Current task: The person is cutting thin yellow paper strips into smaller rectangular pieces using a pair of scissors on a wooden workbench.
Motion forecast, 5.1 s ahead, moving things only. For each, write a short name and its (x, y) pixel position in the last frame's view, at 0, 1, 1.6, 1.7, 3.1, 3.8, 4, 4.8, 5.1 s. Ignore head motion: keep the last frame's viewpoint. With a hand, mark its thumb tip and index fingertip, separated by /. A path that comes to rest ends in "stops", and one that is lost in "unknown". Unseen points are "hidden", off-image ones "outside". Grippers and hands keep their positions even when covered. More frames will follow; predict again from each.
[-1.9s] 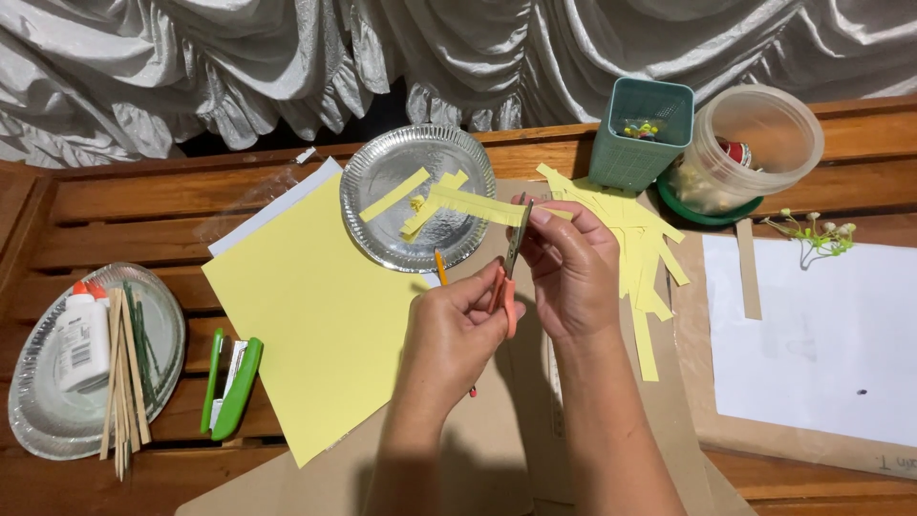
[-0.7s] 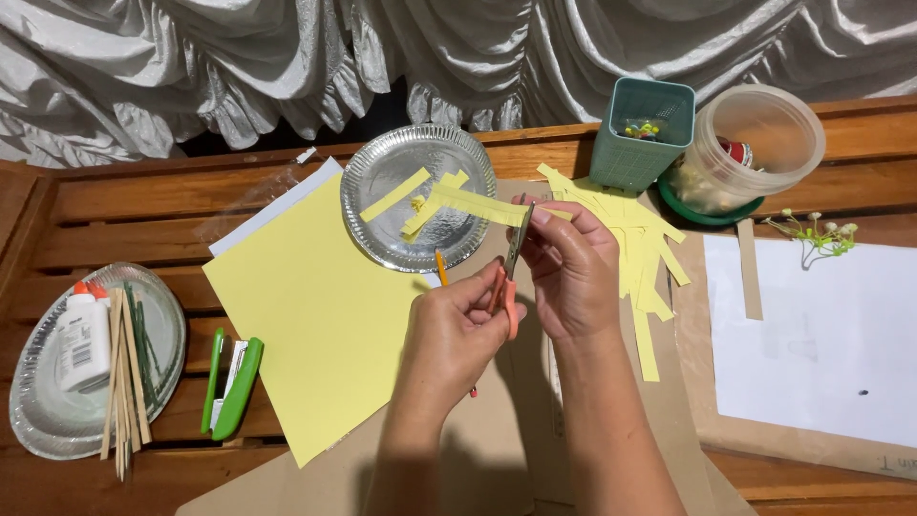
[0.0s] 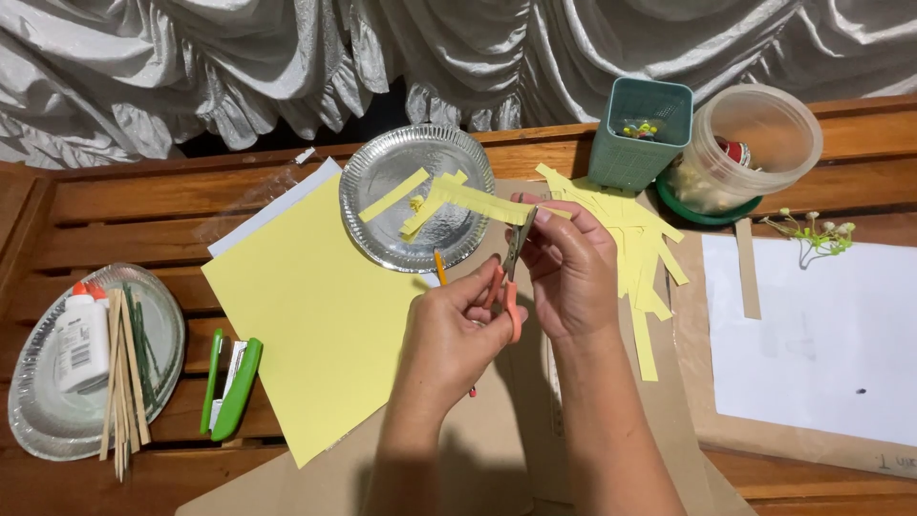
left hand: (522, 313)/(495, 266) (518, 305)/(501, 266) (519, 322)/(494, 272) (522, 322)/(493, 271) (517, 305)/(495, 265) (515, 307)/(497, 266) (514, 305)/(496, 263) (504, 304)/(507, 266) (504, 305)/(507, 266)

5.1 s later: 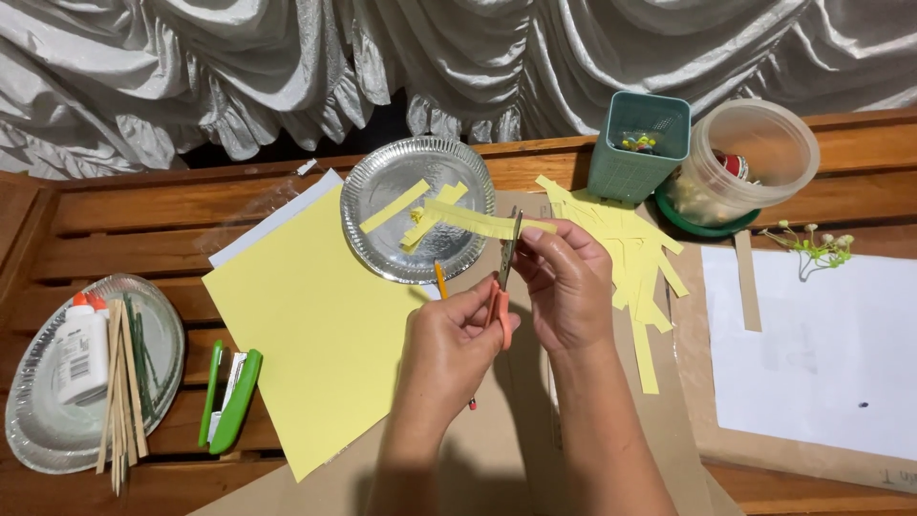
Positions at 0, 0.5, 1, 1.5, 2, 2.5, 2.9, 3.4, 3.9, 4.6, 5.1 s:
orange-handled scissors: (503, 281) (496, 289) (432, 267) (411, 269) (428, 272) (428, 276) (420, 282) (450, 280) (542, 338) (545, 323) (544, 324)
fringed yellow paper strip: (489, 225) (535, 196) (526, 233) (484, 285) (507, 277) (499, 281) (491, 280) (523, 260) (551, 244) (537, 260) (533, 264)
left hand: (505, 320)/(507, 281) (504, 332)/(508, 317) (476, 276)/(446, 255) (462, 280)/(434, 267) (485, 278)/(454, 268) (485, 283)/(452, 269) (477, 283)/(445, 270) (497, 291)/(469, 263) (545, 382)/(517, 384) (556, 355)/(544, 295) (557, 361)/(547, 292)
right hand: (527, 232)/(527, 232) (575, 217)/(587, 226) (564, 251)/(570, 259) (527, 299)/(520, 300) (519, 290)/(513, 273) (538, 292)/(531, 289) (524, 297)/(522, 293) (556, 280)/(558, 287) (584, 269)/(600, 287) (569, 280)/(564, 282) (563, 282)/(570, 289)

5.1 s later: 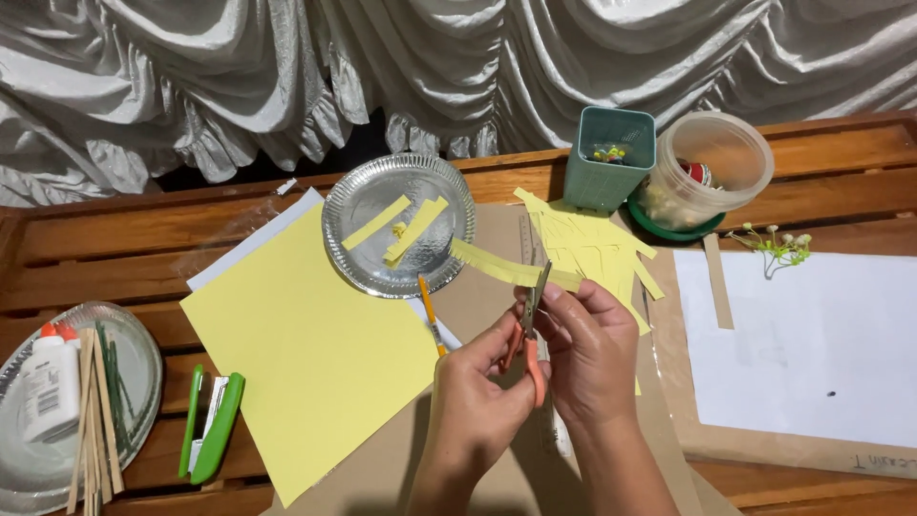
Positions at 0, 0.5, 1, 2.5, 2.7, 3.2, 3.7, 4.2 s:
left hand: (542, 365)/(529, 299) (547, 370)/(538, 300) (547, 368)/(538, 299) (547, 374)/(524, 294) (544, 372)/(536, 300) (543, 364)/(549, 319) (539, 366)/(545, 311) (538, 365)/(550, 324)

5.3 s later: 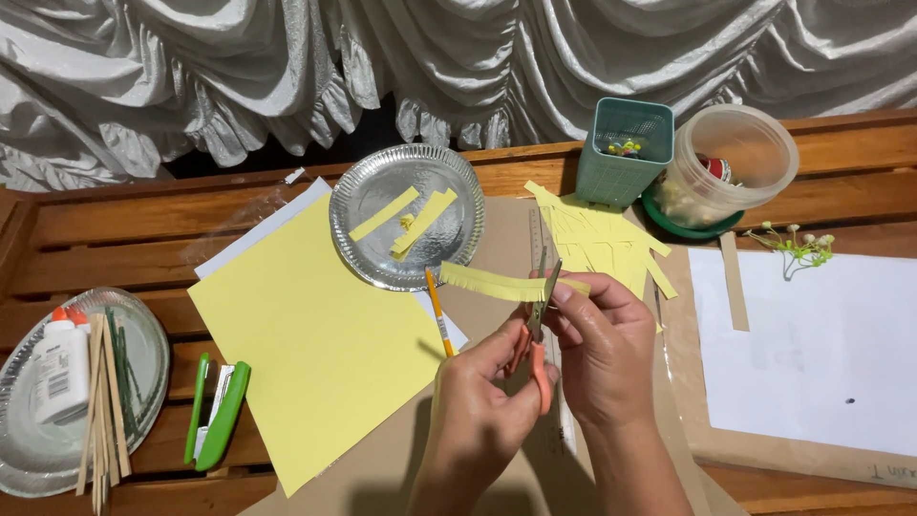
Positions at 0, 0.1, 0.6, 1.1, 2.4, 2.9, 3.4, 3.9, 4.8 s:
fringed yellow paper strip: (514, 288) (513, 288) (517, 281) (521, 272) (517, 277) (517, 276) (517, 276) (525, 268) (515, 273)
left hand: (548, 369)/(556, 349) (548, 368)/(557, 343) (545, 371)/(527, 303) (542, 379)/(528, 310) (544, 369)/(554, 320) (537, 368)/(558, 326) (538, 370)/(557, 315) (542, 380)/(524, 309) (543, 367)/(542, 310)

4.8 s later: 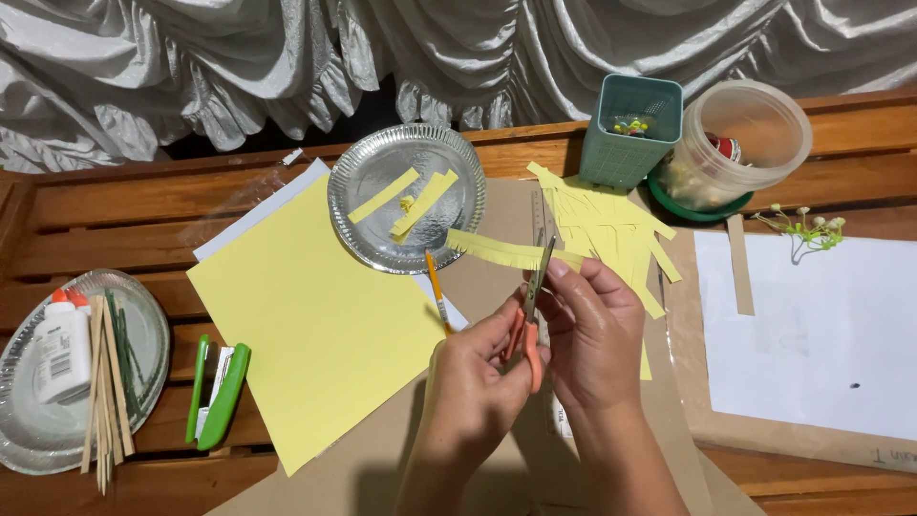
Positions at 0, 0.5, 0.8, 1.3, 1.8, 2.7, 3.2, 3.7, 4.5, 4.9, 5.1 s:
left hand: (542, 351)/(542, 293) (539, 349)/(550, 299) (539, 346)/(548, 292) (539, 348)/(544, 297) (540, 358)/(526, 294) (540, 349)/(546, 294) (542, 349)/(541, 286) (540, 348)/(542, 286) (539, 363)/(524, 297) (542, 354)/(540, 294) (544, 353)/(537, 290)
right hand: (552, 264)/(558, 279) (553, 265)/(556, 279) (554, 264)/(557, 280) (549, 264)/(559, 279) (562, 263)/(569, 265) (555, 265)/(563, 269) (557, 265)/(568, 273) (557, 264)/(566, 273) (568, 260)/(574, 266) (557, 264)/(564, 269) (556, 264)/(562, 270)

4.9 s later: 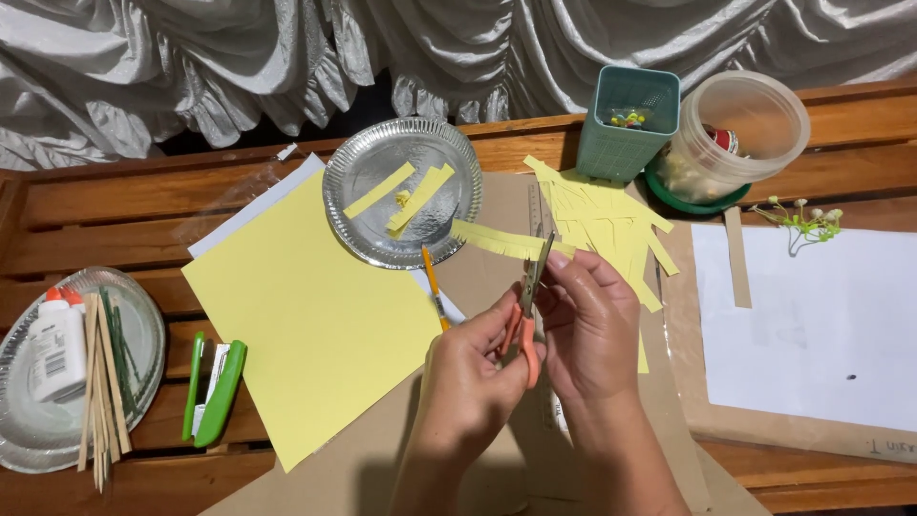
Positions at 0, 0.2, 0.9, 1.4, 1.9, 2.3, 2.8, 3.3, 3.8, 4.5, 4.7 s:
left hand: (538, 349)/(537, 288) (540, 347)/(534, 285) (539, 347)/(538, 286) (539, 345)/(550, 299) (537, 345)/(550, 296) (532, 347)/(545, 296) (537, 353)/(516, 290) (538, 347)/(530, 293) (541, 350)/(544, 297) (537, 348)/(551, 304) (535, 347)/(551, 320)

